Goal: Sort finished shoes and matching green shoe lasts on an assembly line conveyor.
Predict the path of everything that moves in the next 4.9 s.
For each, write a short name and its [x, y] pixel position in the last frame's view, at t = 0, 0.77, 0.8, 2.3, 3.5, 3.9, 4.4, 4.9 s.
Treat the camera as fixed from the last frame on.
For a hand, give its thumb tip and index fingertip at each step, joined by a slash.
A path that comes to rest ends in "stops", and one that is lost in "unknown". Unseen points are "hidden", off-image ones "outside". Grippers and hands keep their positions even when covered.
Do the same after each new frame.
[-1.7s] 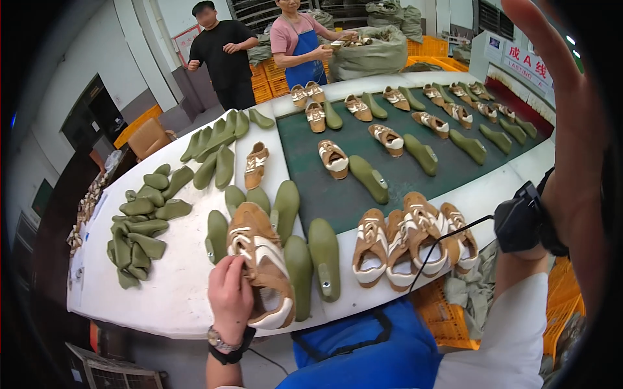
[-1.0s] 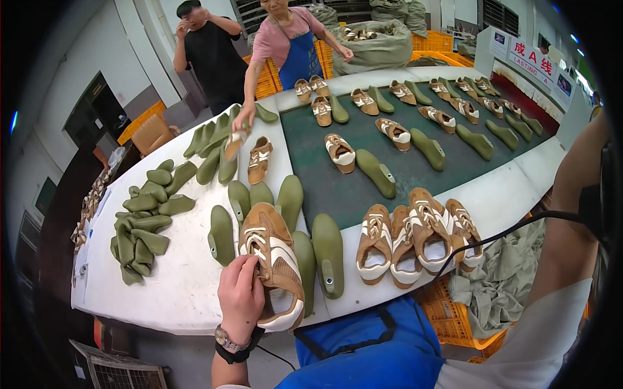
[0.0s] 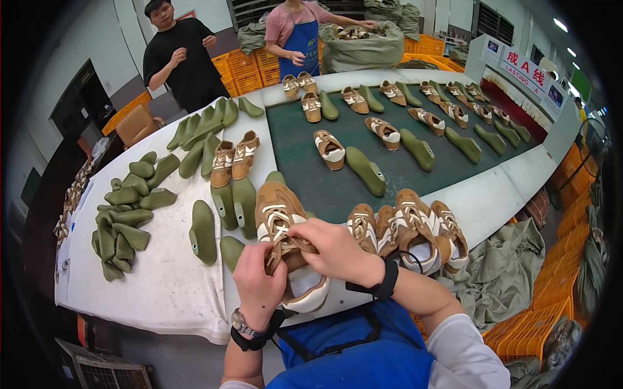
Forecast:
brown sneaker with white stripes: [289, 243] [303, 251] [302, 253] [330, 247] [467, 185] [459, 181] [394, 201] [285, 206]
green shoe last: [275, 179] [275, 179] [275, 179] [275, 179] [288, 187] [307, 179] [315, 174] [315, 174]
left hand: [274, 260]/[271, 247] [294, 266]/[293, 245] [294, 266]/[293, 246] [307, 280]/[312, 259] [285, 200]/[281, 182] [309, 189]/[301, 175] [371, 283]/[379, 249] [279, 256]/[270, 234]
right hand: [302, 245]/[293, 231] [305, 251]/[298, 232] [305, 253]/[296, 234] [336, 261]/[337, 256] [480, 235]/[484, 229] [460, 238]/[474, 226] [372, 278]/[385, 258] [345, 274]/[346, 252]

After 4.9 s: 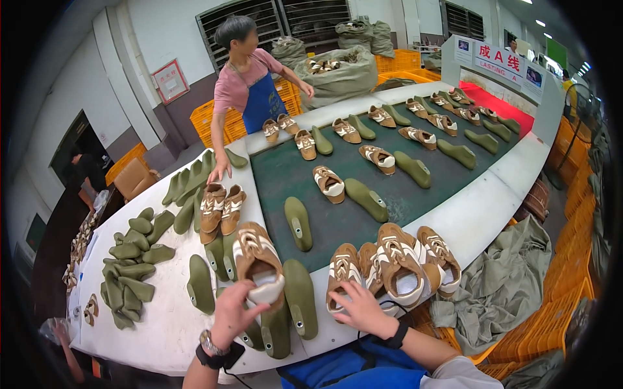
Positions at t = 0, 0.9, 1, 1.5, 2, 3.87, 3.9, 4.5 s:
brown sneaker with white stripes: [259, 265] [270, 206] [269, 204] [272, 203] [285, 197] stops
green shoe last: [231, 253] [231, 253] [231, 253] [231, 253] [236, 261] [248, 270] stops
left hand: [266, 306]/[254, 287] [281, 226]/[274, 219] [279, 223]/[272, 216] [270, 228]/[268, 224] [241, 264]/[237, 249] [259, 339]/[243, 324] [261, 342]/[245, 327] [215, 326]/[194, 305]
right hand: [335, 314]/[333, 294] [343, 326]/[342, 314] [343, 327]/[341, 314] [342, 327]/[340, 315] [338, 325]/[339, 314] [295, 327]/[293, 317] [295, 330]/[293, 319] [344, 315]/[321, 293]

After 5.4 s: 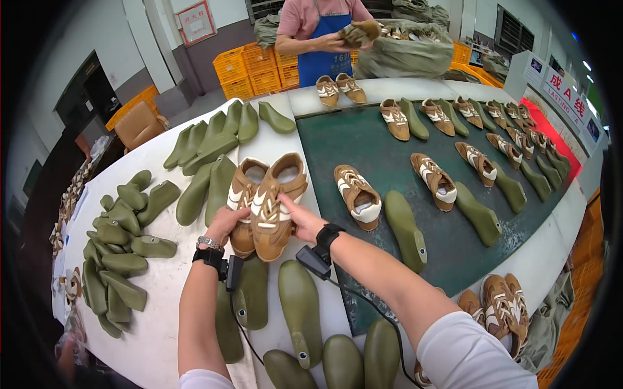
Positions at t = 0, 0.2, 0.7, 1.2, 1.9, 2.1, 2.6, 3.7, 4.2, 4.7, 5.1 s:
bunch of brown sneakers: [268, 204] [273, 174] [476, 335] [459, 351] [460, 360] [461, 363] [480, 365] stops
brown sneaker with white stripes: hidden hidden hidden [442, 355] [440, 375] [426, 380] [470, 382] outside outside outside outside
left hand: [250, 208]/[246, 206] [246, 193]/[242, 173] [400, 346]/[413, 323] [405, 367]/[437, 336] outside outside outside/[442, 388] outside outside outside outside
right hand: [278, 193]/[270, 205] [292, 164]/[281, 167] [543, 311]/[545, 317] [509, 323]/[499, 320] outside/[471, 381] outside/[474, 376] outside/[506, 360] outside outside outside outside

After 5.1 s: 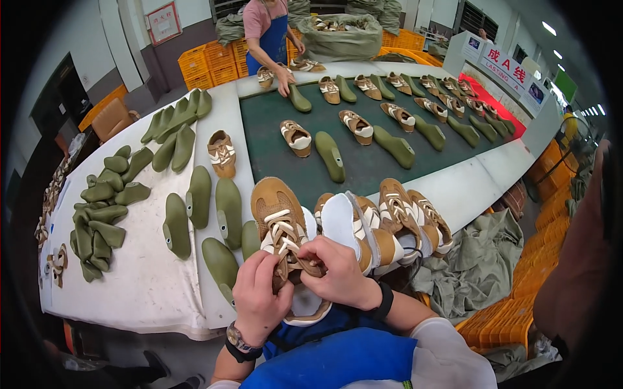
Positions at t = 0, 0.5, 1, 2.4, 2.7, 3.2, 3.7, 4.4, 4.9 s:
brown sneaker with white stripes: [287, 245] [287, 239] [290, 243] [439, 216] [415, 181] [297, 124] [253, 149] [273, 137] [273, 137]
brown sneaker with white stripes: [222, 154] [222, 154] [222, 154] [222, 154] [222, 154] [222, 154] [222, 154] [215, 157] [310, 241]
green shoe last: [229, 212] [229, 212] [229, 212] [278, 174] [299, 160] stops
left hand: [277, 279]/[274, 257] [276, 270]/[273, 250] [257, 261]/[259, 252] [281, 186]/[276, 175] [359, 194]/[371, 166] [286, 189]/[282, 171] [257, 176]/[250, 168] [206, 157]/[212, 158] [269, 284]/[266, 236]
right hand: [304, 267]/[302, 253] [303, 262]/[301, 246] [320, 258]/[319, 249] [458, 202]/[466, 196] [437, 169]/[442, 156] [389, 220]/[388, 187] [381, 250]/[382, 225] [384, 250]/[386, 225] [379, 196]/[360, 179]

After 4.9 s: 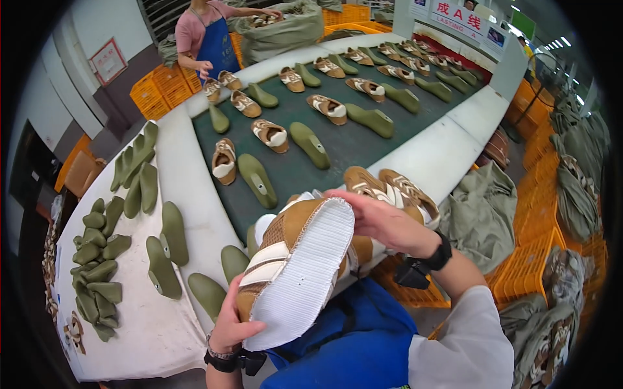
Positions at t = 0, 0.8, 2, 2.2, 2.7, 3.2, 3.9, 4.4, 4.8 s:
brown sneaker with white stripes: [295, 269] [338, 260] [375, 202] [384, 205] stops
green shoe last: [174, 232] [174, 232] [174, 232] [174, 232] [174, 232] [185, 229] [210, 212] stops
left hand: [265, 324]/[250, 269] [244, 295]/[242, 285] [305, 298]/[295, 272] [298, 303]/[284, 276] [185, 269]/[167, 249] [189, 240]/[172, 229] [211, 229]/[196, 212] [211, 222]/[196, 209] [211, 222]/[195, 207]
right hand: [358, 204]/[334, 186] [376, 221]/[360, 201] [397, 245]/[396, 235] [409, 237]/[405, 222] [371, 306]/[375, 305] [359, 301]/[368, 298] [346, 303]/[349, 291] stops

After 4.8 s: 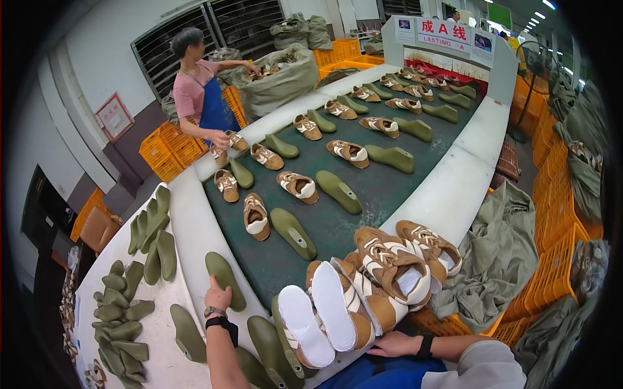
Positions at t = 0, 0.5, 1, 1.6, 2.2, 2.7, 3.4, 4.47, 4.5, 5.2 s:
green shoe last: [225, 281] [225, 281] [226, 281] [226, 279] [255, 265] [255, 268] [264, 259] stops
green shoe last: [188, 333] [188, 333] [188, 333] [188, 333] [188, 333] [188, 333] [188, 333] [195, 324] [195, 324] [222, 290]
left hand: [228, 289]/[212, 275] [229, 289]/[212, 276] [230, 289]/[212, 276] [231, 289]/[213, 275] [259, 272]/[249, 256] [262, 274]/[248, 262] [233, 363]/[211, 342] [199, 331]/[184, 322] [199, 330]/[184, 320] [262, 310]/[267, 284]
right hand: [368, 352]/[367, 342] [368, 352]/[367, 342] [368, 352]/[368, 343] [369, 352]/[368, 343] [374, 353]/[366, 344] [372, 353]/[365, 343] [376, 348]/[372, 336] [377, 344]/[368, 327] [376, 344]/[367, 328] [372, 349]/[364, 336]

